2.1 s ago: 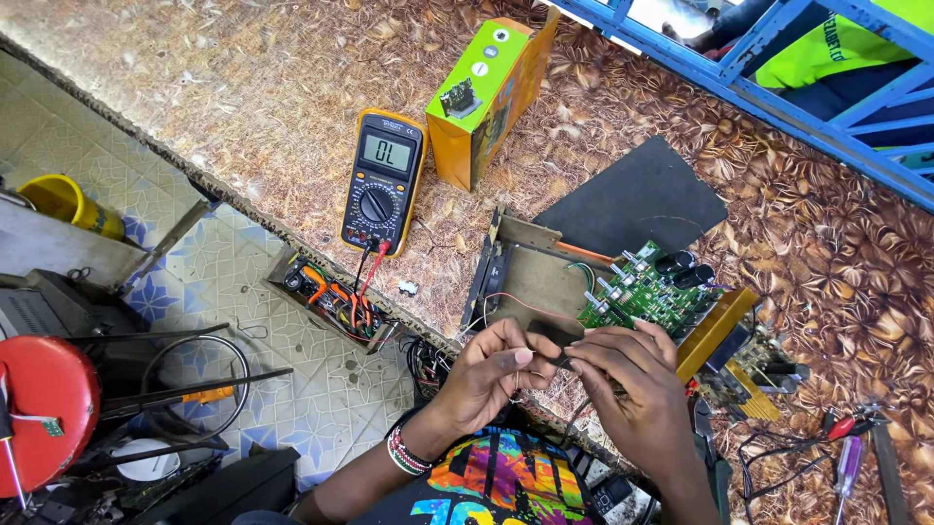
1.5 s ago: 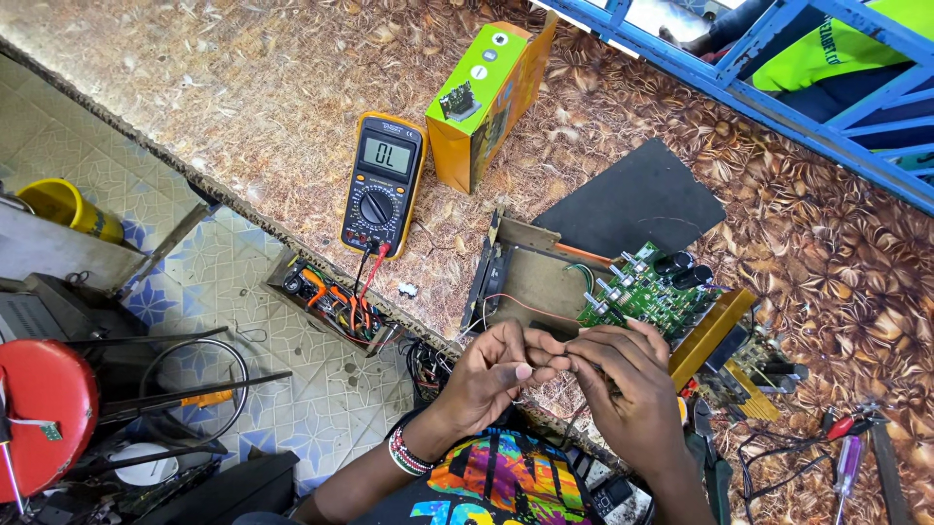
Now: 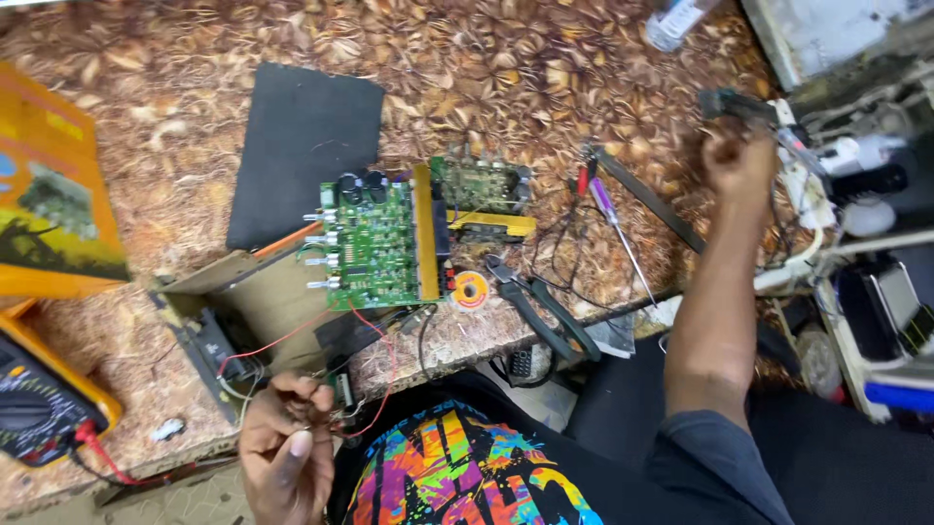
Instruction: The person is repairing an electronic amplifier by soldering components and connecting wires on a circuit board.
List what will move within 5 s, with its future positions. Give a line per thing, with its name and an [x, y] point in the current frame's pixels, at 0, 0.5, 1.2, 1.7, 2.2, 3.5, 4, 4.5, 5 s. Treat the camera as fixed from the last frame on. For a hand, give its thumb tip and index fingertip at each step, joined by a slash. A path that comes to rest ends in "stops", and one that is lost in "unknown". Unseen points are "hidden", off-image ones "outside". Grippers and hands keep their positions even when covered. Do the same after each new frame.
soldering iron: [795, 149] [704, 213] [476, 373] [444, 392] [439, 394] [442, 393] [447, 304] [333, 345] [332, 341]
left hand: [304, 438]/[298, 434] [284, 437]/[282, 442] [239, 456]/[247, 452] [256, 444]/[248, 450] [255, 449]/[247, 455] [256, 446]/[244, 455] [266, 451]/[254, 458] [274, 444]/[265, 448] [277, 455]/[273, 452]

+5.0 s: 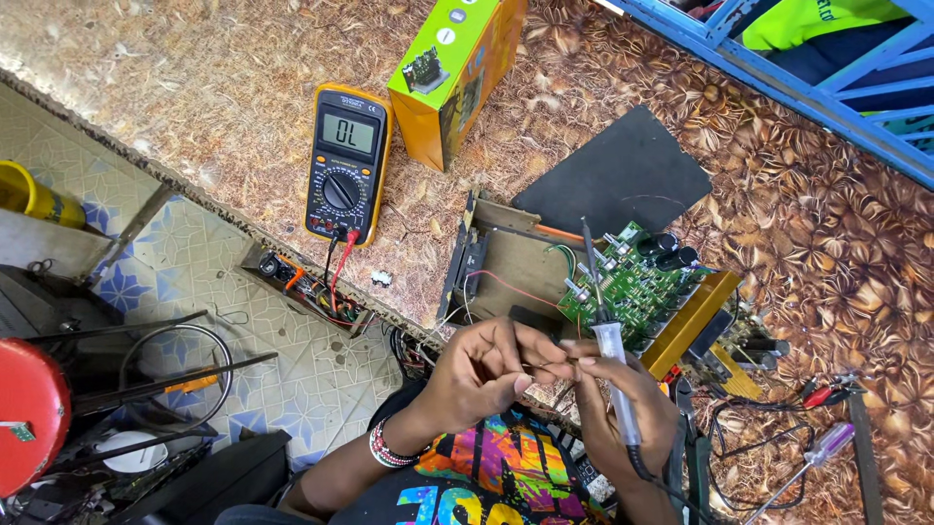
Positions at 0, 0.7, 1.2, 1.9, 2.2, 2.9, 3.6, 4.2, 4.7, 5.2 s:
soldering iron: [610, 343] [690, 483] [684, 501] [680, 490] [679, 488] [687, 497] [704, 501] [693, 508] [686, 500] [685, 503]
left hand: [528, 381]/[514, 374] [545, 373]/[524, 369] [550, 378]/[533, 373] [557, 382]/[542, 377] [555, 382]/[543, 377] [555, 380]/[543, 374] [550, 379]/[536, 375] [549, 383]/[534, 378] stops
right hand: [576, 374]/[590, 362] [716, 518]/[705, 490] [708, 492]/[660, 473] [718, 523]/[698, 492] outside/[697, 490] outside/[709, 496] [697, 516]/[730, 505] [721, 506]/[675, 467] [710, 515]/[718, 500] [712, 508]/[675, 466]

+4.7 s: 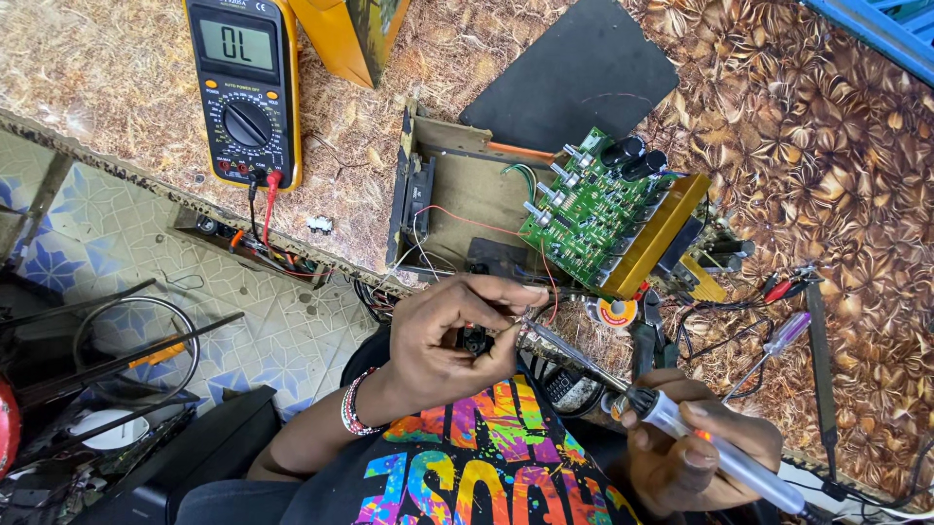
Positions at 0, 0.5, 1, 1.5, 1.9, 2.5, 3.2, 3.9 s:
soldering iron: [664, 414] [661, 413] [664, 413] [664, 418] [666, 420] [672, 420] [669, 422] [682, 428]
right hand: [688, 425]/[695, 409] [686, 413]/[651, 379] [687, 411]/[649, 381] [687, 410]/[649, 381] [691, 413]/[647, 384] [705, 432]/[696, 409] [697, 409]/[652, 386] [713, 420]/[669, 401]

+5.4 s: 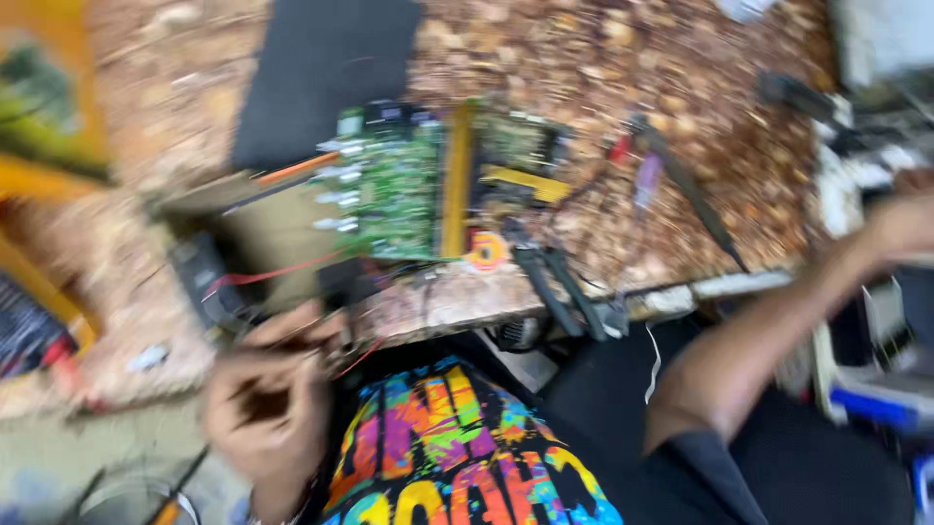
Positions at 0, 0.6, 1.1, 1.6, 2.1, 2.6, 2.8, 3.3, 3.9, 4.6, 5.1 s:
black audio player module with wires: hidden [348, 335] [305, 351] [325, 357] [322, 362] [332, 389] [287, 414] [115, 407] [209, 382] [232, 324] [238, 344]
left hand: [308, 357]/[298, 365] [322, 355]/[318, 342] [310, 370]/[309, 361] [280, 420]/[279, 412] [367, 375]/[338, 339] [319, 414]/[313, 383] [241, 435]/[256, 386] [167, 380]/[83, 322] [192, 340]/[186, 331] [217, 349]/[235, 277] [197, 343]/[253, 283]
right hand: outside/[930, 166] [886, 147]/[842, 139] [401, 366]/[382, 314] [329, 355]/[304, 352] [315, 352]/[295, 351] [480, 165]/[492, 111] [469, 264]/[436, 135] [486, 247]/[427, 170] [387, 317]/[357, 268] [294, 309]/[302, 305] [294, 316]/[302, 301]

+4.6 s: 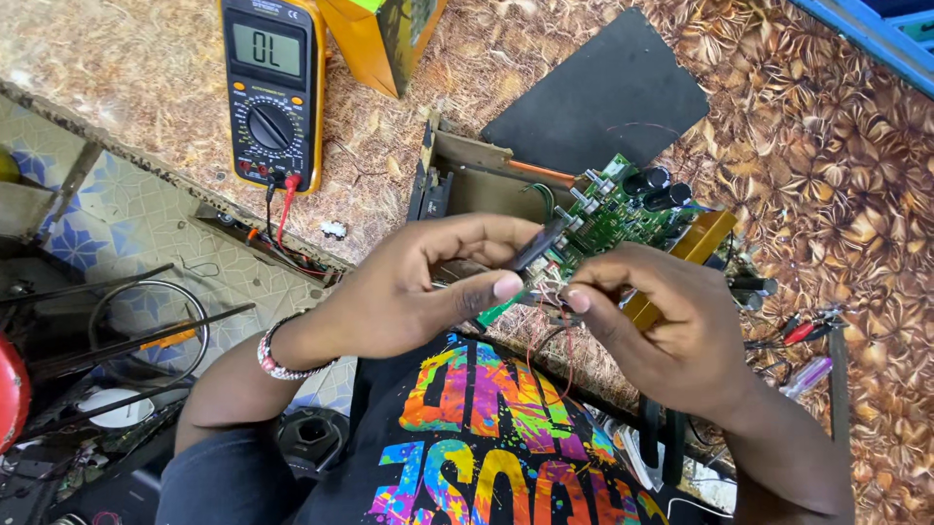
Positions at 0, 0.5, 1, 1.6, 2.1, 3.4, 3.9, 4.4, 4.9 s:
black audio player module with wires: [520, 273] [514, 290] [488, 298] [489, 302] [520, 268] [518, 245] [513, 247] [513, 285] [456, 269]
left hand: [516, 287]/[544, 241] [518, 275]/[549, 253] [511, 268]/[521, 326] [515, 274]/[516, 330] [510, 291]/[537, 244] [479, 247]/[485, 206] [505, 263]/[506, 220] [509, 325]/[522, 324] [440, 276]/[469, 295]
right hand: [576, 295]/[570, 294] [567, 299]/[578, 292] [551, 269]/[549, 252] [538, 283]/[544, 256] [564, 261]/[563, 249] [559, 293]/[559, 287] [553, 290]/[563, 289] [847, 369]/[813, 356] outside

